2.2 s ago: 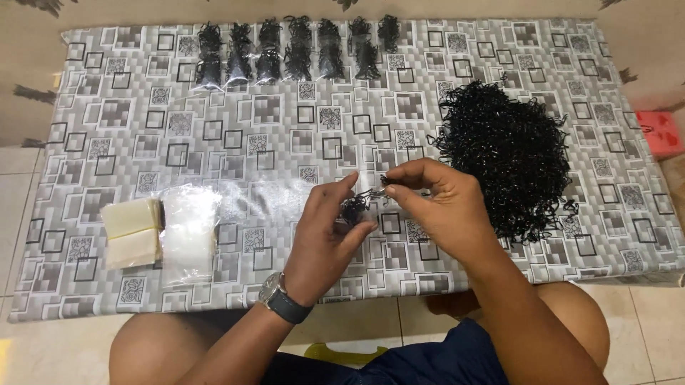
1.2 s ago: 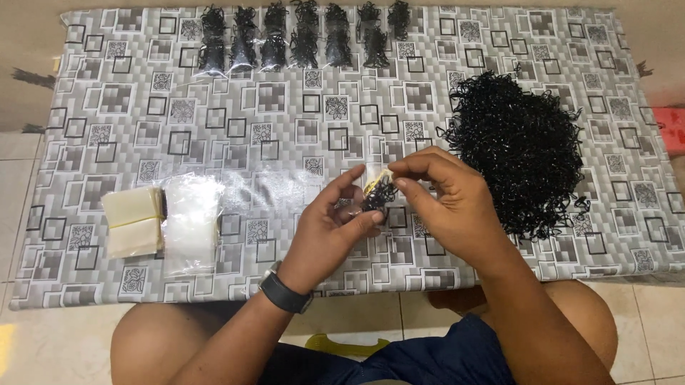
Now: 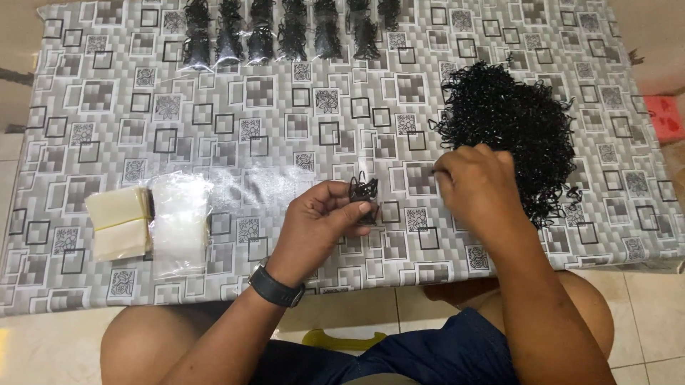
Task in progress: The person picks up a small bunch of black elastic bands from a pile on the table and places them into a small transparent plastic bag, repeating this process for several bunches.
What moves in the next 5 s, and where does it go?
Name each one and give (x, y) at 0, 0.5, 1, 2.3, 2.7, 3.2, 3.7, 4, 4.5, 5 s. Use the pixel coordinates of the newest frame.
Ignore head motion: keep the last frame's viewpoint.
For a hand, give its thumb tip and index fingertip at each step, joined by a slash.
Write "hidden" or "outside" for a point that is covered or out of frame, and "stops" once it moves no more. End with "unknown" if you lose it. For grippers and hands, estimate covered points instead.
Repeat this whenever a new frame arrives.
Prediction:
small clear plastic bag filled with black bands: (364, 199) (370, 201) (381, 209) (379, 205) (376, 205) (367, 202) (374, 210) stops
small bunch of black elastic bands: hidden (488, 144) (398, 186) (390, 194) hidden hidden hidden hidden hidden hidden
small bunch of black elastic bands: hidden hidden hidden hidden hidden hidden (449, 148) (399, 183) (388, 191) (380, 191)
left hand: (365, 204)/(362, 192) (371, 217)/(369, 192) (378, 224)/(380, 198) (379, 221)/(377, 196) (379, 218)/(378, 195) (376, 211)/(375, 196) (383, 223)/(381, 202) (387, 227)/(385, 203) (385, 225)/(384, 199) (376, 208)/(379, 203)
right hand: (440, 177)/(440, 173) (486, 153)/(487, 141) (409, 185)/(410, 168) (412, 187)/(392, 168) (403, 196)/(381, 173) (447, 171)/(441, 148) (452, 160)/(450, 141) (401, 193)/(402, 169) (406, 188)/(391, 179) (414, 186)/(404, 170)

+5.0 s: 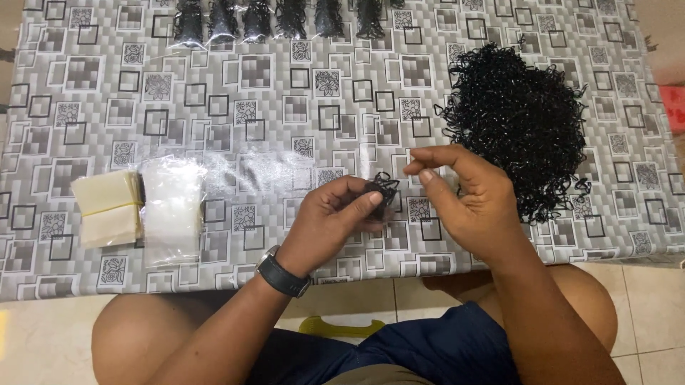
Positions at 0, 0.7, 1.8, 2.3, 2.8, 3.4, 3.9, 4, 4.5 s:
small clear plastic bag filled with black bands: (381, 196) (370, 190) (377, 203) (379, 200) (381, 203) (385, 204) (385, 201) (380, 194) (377, 161)
small bunch of black elastic bands: hidden hidden hidden hidden (481, 136) (394, 186) hidden hidden hidden
left hand: (379, 197)/(383, 192) (383, 200)/(382, 186) (388, 209)/(392, 200) (385, 213)/(384, 190) (387, 222)/(389, 188) (387, 224)/(392, 193) (389, 223)/(390, 189) (387, 217)/(385, 185) (375, 192)/(358, 153)
right hand: (422, 175)/(411, 157) (401, 176)/(386, 169) (386, 199)/(378, 185) (467, 156)/(468, 134) (483, 140)/(485, 130) (402, 191)/(396, 178) (411, 181)/(399, 166) (412, 177)/(400, 161) (394, 173)/(393, 165)

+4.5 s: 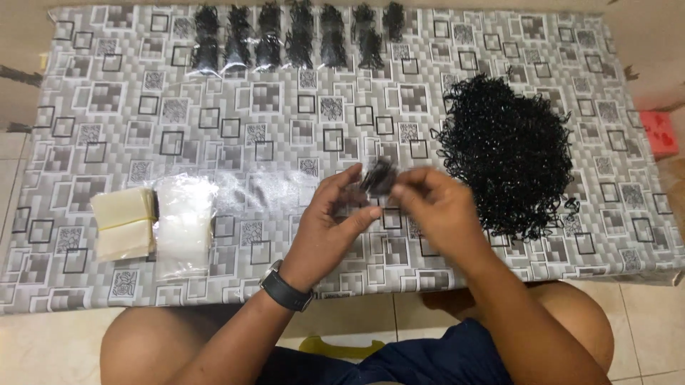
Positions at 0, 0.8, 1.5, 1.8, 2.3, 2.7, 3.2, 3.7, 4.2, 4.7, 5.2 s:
small clear plastic bag filled with black bands: (378, 179) (396, 52) stops
small clear plastic bag: hidden hidden hidden hidden hidden hidden hidden hidden hidden (191, 215) (199, 187)
left hand: (376, 208)/(360, 172) (364, 212)/(366, 188) (368, 217)/(367, 196) (368, 219)/(367, 198) (369, 219)/(369, 198) (368, 221)/(369, 200) (298, 211)/(296, 178) (206, 224)/(195, 177) (182, 213)/(191, 179) (167, 206)/(180, 181) (215, 172)/(221, 159)
right hand: (393, 190)/(393, 183) (420, 61)/(415, 61) (399, 111)/(398, 92) (389, 108)/(390, 85) (446, 168)/(461, 137) (490, 150)/(490, 144) (478, 165)/(486, 147) (515, 153)/(514, 139) (471, 171)/(472, 157) (479, 159)/(485, 147) (414, 168)/(422, 138)

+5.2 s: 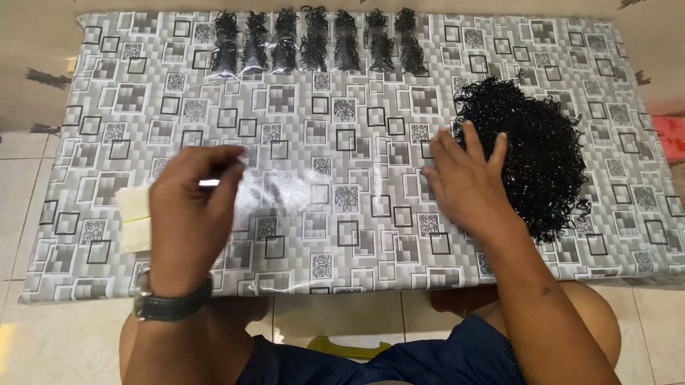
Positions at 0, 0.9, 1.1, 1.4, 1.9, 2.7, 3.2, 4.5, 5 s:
small clear plastic bag: (222, 181) (373, 217) (371, 216) (370, 230) (382, 225) (390, 211) (391, 214) (340, 201) (347, 204)
left hand: (236, 167)/(242, 155) (374, 210)/(361, 179) (366, 204)/(365, 200) (372, 222)/(360, 231) (374, 227)/(372, 213) (387, 235)/(364, 160) (379, 229)/(386, 183) (352, 196)/(337, 162) (361, 204)/(347, 168)
right hand: (426, 167)/(434, 139) (377, 208)/(371, 218) (381, 209)/(381, 190) (379, 221)/(375, 208) (395, 214)/(398, 215) (396, 221)/(385, 211) (396, 239)/(371, 209) (529, 163)/(529, 146) (512, 227)/(529, 175)

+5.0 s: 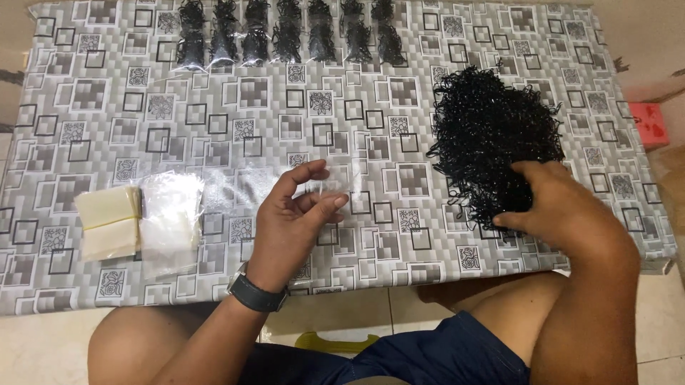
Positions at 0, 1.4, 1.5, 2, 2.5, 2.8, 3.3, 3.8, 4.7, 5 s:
small clear plastic bag: (326, 203) (331, 201) (331, 201) (333, 202) (329, 198) (328, 198) (328, 200) (335, 203) (353, 203) (344, 202)
small bunch of black elastic bands: hidden hidden hidden hidden hidden hidden (498, 127) (491, 134) (382, 180) (350, 198)
left hand: (341, 203)/(326, 165) (348, 207)/(332, 170) (348, 207)/(332, 170) (348, 207)/(331, 169) (343, 207)/(331, 169) (344, 208)/(331, 170) (342, 209)/(332, 172) (353, 214)/(342, 176) (370, 212)/(352, 175) (363, 210)/(345, 173)
right hand: (495, 220)/(512, 167) (486, 144)/(486, 133) (502, 140)/(498, 128) (444, 154)/(443, 127) (506, 121)/(503, 106) (505, 134)/(514, 113) (503, 131)/(501, 121) (490, 140)/(493, 127) (407, 170)/(402, 161) (365, 189)/(360, 160)

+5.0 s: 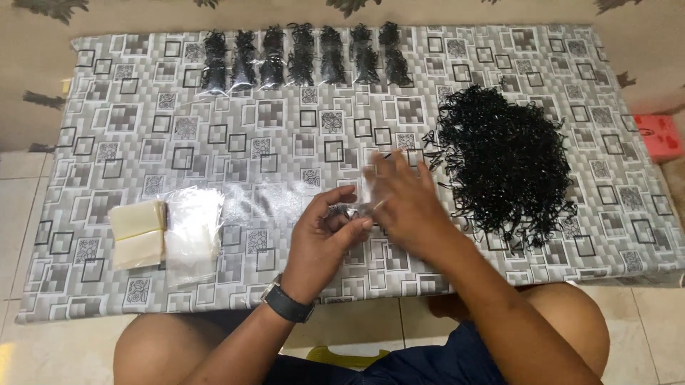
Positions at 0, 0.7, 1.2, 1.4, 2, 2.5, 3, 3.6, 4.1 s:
small bunch of black elastic bands: hidden hidden hidden (486, 158) (409, 190) (379, 206) (363, 217) (360, 218) (369, 221)
left hand: (369, 222)/(352, 188) (367, 223)/(351, 191) (369, 224)/(353, 192) (369, 225)/(354, 192) (376, 229)/(363, 193) (374, 227)/(357, 192) (372, 226)/(355, 192) (371, 227)/(355, 193) (376, 233)/(366, 199)
right hand: (372, 203)/(367, 176) (408, 181)/(409, 157) (481, 176)/(484, 160) (487, 165)/(487, 155) (414, 192)/(418, 172) (394, 200)/(388, 194) (432, 182)/(425, 168) (478, 181)/(480, 163) (482, 163)/(482, 156)

